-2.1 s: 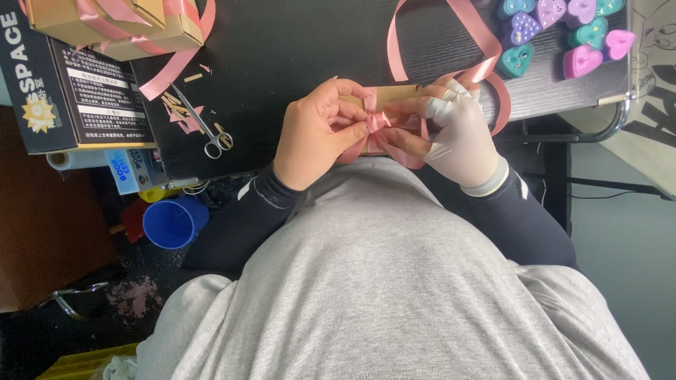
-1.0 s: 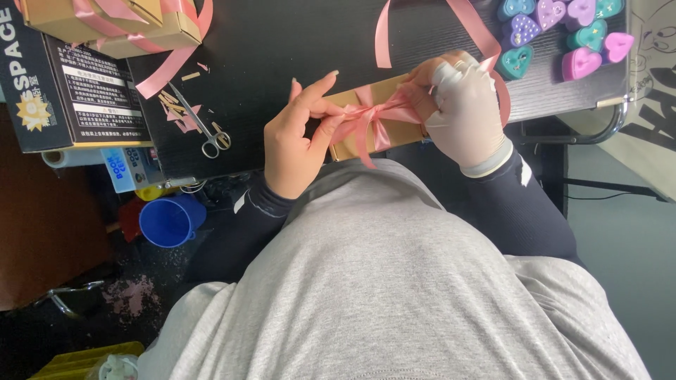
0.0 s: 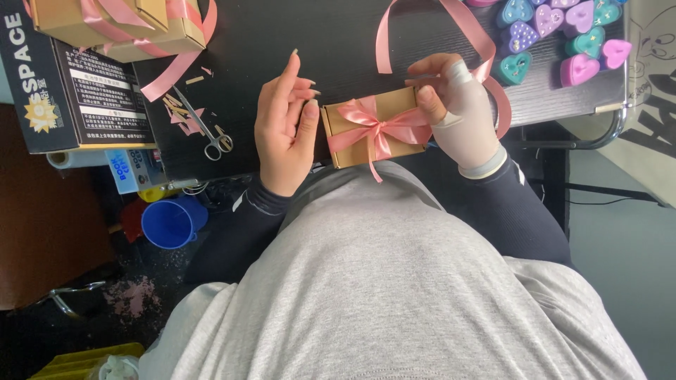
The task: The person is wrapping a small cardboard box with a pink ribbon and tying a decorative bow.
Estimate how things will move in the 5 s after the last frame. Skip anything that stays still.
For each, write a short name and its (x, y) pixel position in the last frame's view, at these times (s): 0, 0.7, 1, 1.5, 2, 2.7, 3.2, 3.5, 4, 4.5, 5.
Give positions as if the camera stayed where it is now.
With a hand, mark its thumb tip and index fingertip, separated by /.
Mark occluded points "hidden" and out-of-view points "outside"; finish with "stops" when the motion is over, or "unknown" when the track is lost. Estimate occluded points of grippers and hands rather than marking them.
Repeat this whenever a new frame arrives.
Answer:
small cardboard box: (375, 127) (372, 125) (373, 126) (374, 124) (370, 123) (366, 119) (310, 89) (314, 95) (318, 96) (318, 97) (336, 116)
pink ribbon tied in a bow: (377, 127) (374, 124) (372, 122) (374, 122) (371, 127) (372, 124) (311, 94) (316, 95) (322, 98) (319, 97) (337, 117)
left hand: (318, 102)/(295, 62) (354, 108)/(336, 111) (346, 117)/(327, 128) (348, 119)/(330, 132) (365, 133)/(339, 134) (365, 162)/(387, 121) (338, 129)/(296, 67) (336, 141)/(299, 82) (343, 158)/(337, 128) (341, 144)/(286, 114) (344, 150)/(284, 97)
right hand: (412, 92)/(417, 73) (408, 115)/(427, 108) (401, 103)/(423, 109) (405, 108)/(426, 106) (400, 137)/(446, 100) (393, 132)/(430, 94) (413, 128)/(423, 71) (423, 61)/(446, 12) (456, 56)/(429, 35) (379, 97)/(389, 70) (352, 113)/(349, 95)

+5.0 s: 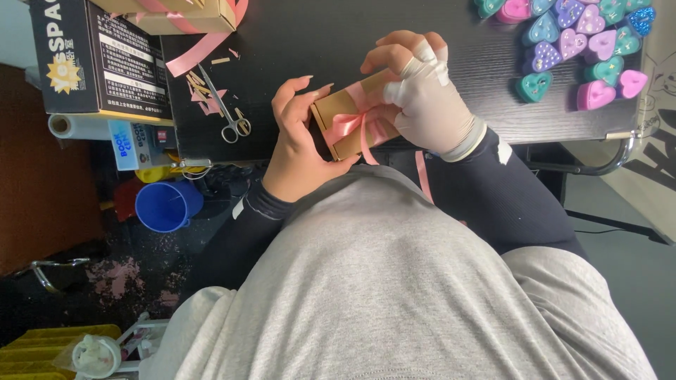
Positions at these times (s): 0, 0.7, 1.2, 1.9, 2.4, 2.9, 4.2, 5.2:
small cardboard box: (359, 116) (369, 115) (363, 112) (367, 113) (367, 112) (390, 104) (369, 82) (369, 82)
pink ribbon tied in a bow: (360, 117) (374, 113) (369, 108) (368, 109) (369, 109) (392, 102) stops
small metal scissors: (225, 114) (225, 114) (225, 114) (225, 114) (225, 114) hidden (208, 108) (448, 168)
left hand: (361, 150)/(314, 91) (357, 152)/(335, 88) (364, 145)/(360, 137) (362, 156)/(360, 154) (359, 146)/(356, 126) (350, 146)/(347, 140) (234, 134)/(219, 136) (407, 184)/(391, 189)
right hand: (374, 115)/(375, 97) (386, 138)/(389, 101) (378, 114)/(384, 100) (376, 113)/(374, 101) (376, 110)/(383, 90) (397, 109)/(411, 93) (447, 111)/(457, 102) (420, 190)/(412, 186)

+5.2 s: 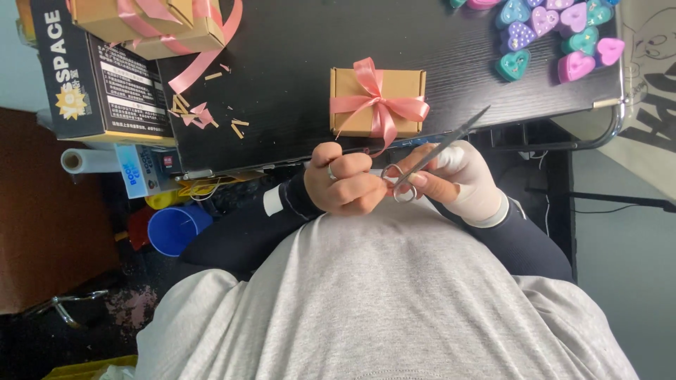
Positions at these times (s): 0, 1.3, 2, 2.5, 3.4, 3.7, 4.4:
pink ribbon tied in a bow: (377, 99) (345, 82) stops
small metal scissors: (431, 155) (427, 113) (396, 170) (390, 182) (386, 179) stops
left hand: (398, 177)/(381, 183) (366, 145)/(343, 128) (350, 150)/(328, 135) (361, 162)/(369, 131) (362, 167)/(369, 125) stops
right hand: (409, 181)/(401, 179) (410, 144)/(393, 124) (400, 195)/(411, 192) (402, 209)/(410, 200) (399, 205)/(410, 194) stops

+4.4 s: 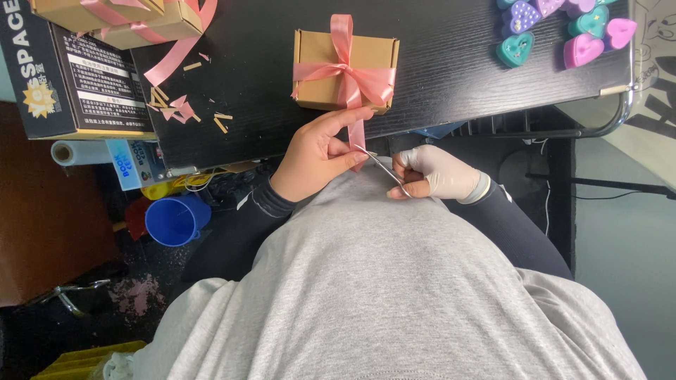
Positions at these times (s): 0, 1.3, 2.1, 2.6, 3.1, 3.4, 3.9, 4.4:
right hand: (394, 198)/(409, 185) (398, 190)/(411, 181) (397, 185)/(411, 180) (394, 184)/(411, 179) (405, 187)/(417, 181) (408, 195)/(419, 187) (405, 190)/(419, 184) (404, 187)/(420, 184)

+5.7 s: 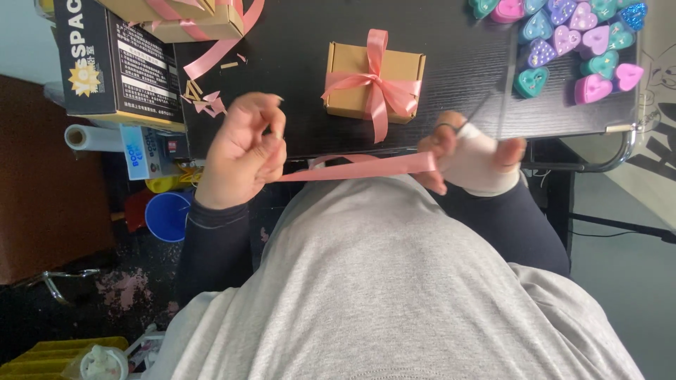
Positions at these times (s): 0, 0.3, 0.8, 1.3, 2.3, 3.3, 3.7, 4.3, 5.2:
small cardboard box: (374, 82) (374, 82) (374, 82) (374, 82) (374, 82) (368, 75) (374, 75) (365, 63) (393, 75)
pink ribbon tied in a bow: (375, 79) (375, 79) (375, 79) (375, 79) (375, 79) (368, 70) (374, 70) (374, 61) (401, 64)
small metal scissors: (486, 114) (607, 108) (571, 87) (570, 53) (509, 89) (452, 132) (465, 96) (489, 35) (458, 87)
pink ribbon offcut: (364, 168) (460, 198) (494, 186) (447, 165) outside (331, 7) stops
left hand: (266, 136)/(261, 97) (346, 178)/(361, 143) (388, 239)/(426, 190) (403, 207)/(407, 214) outside (348, 83)/(331, 57) (346, 93)/(341, 90) (371, 106)/(370, 89) (401, 127)/(387, 51)
right hand: (530, 146)/(451, 153) (587, 162)/(496, 171) (616, 125)/(520, 120) (599, 83)/(503, 99) (500, 132)/(460, 137) (454, 165)/(444, 164) (461, 128)/(430, 132) (475, 59)/(445, 67) (440, 117)/(469, 83)

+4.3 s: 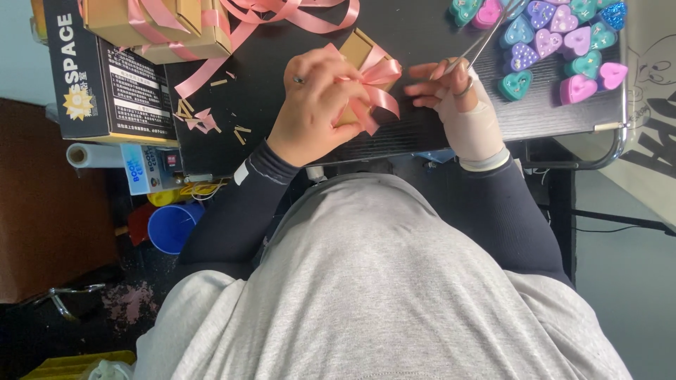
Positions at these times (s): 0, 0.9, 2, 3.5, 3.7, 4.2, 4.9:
small cardboard box: (354, 80) (380, 95) (383, 99) stops
pink ribbon tied in a bow: (362, 80) (386, 86) (398, 92) stops
small metal scissors: (475, 51) (447, 102) (439, 159) (432, 155) (431, 153) (431, 152) (428, 148)
left hand: (362, 121)/(360, 107) (391, 145)/(374, 74) (403, 111)/(394, 112) stops
right hand: (462, 75)/(434, 81) (431, 131)/(459, 98) (445, 190)/(458, 188) (434, 181)/(450, 180) (434, 179)/(449, 179) stops

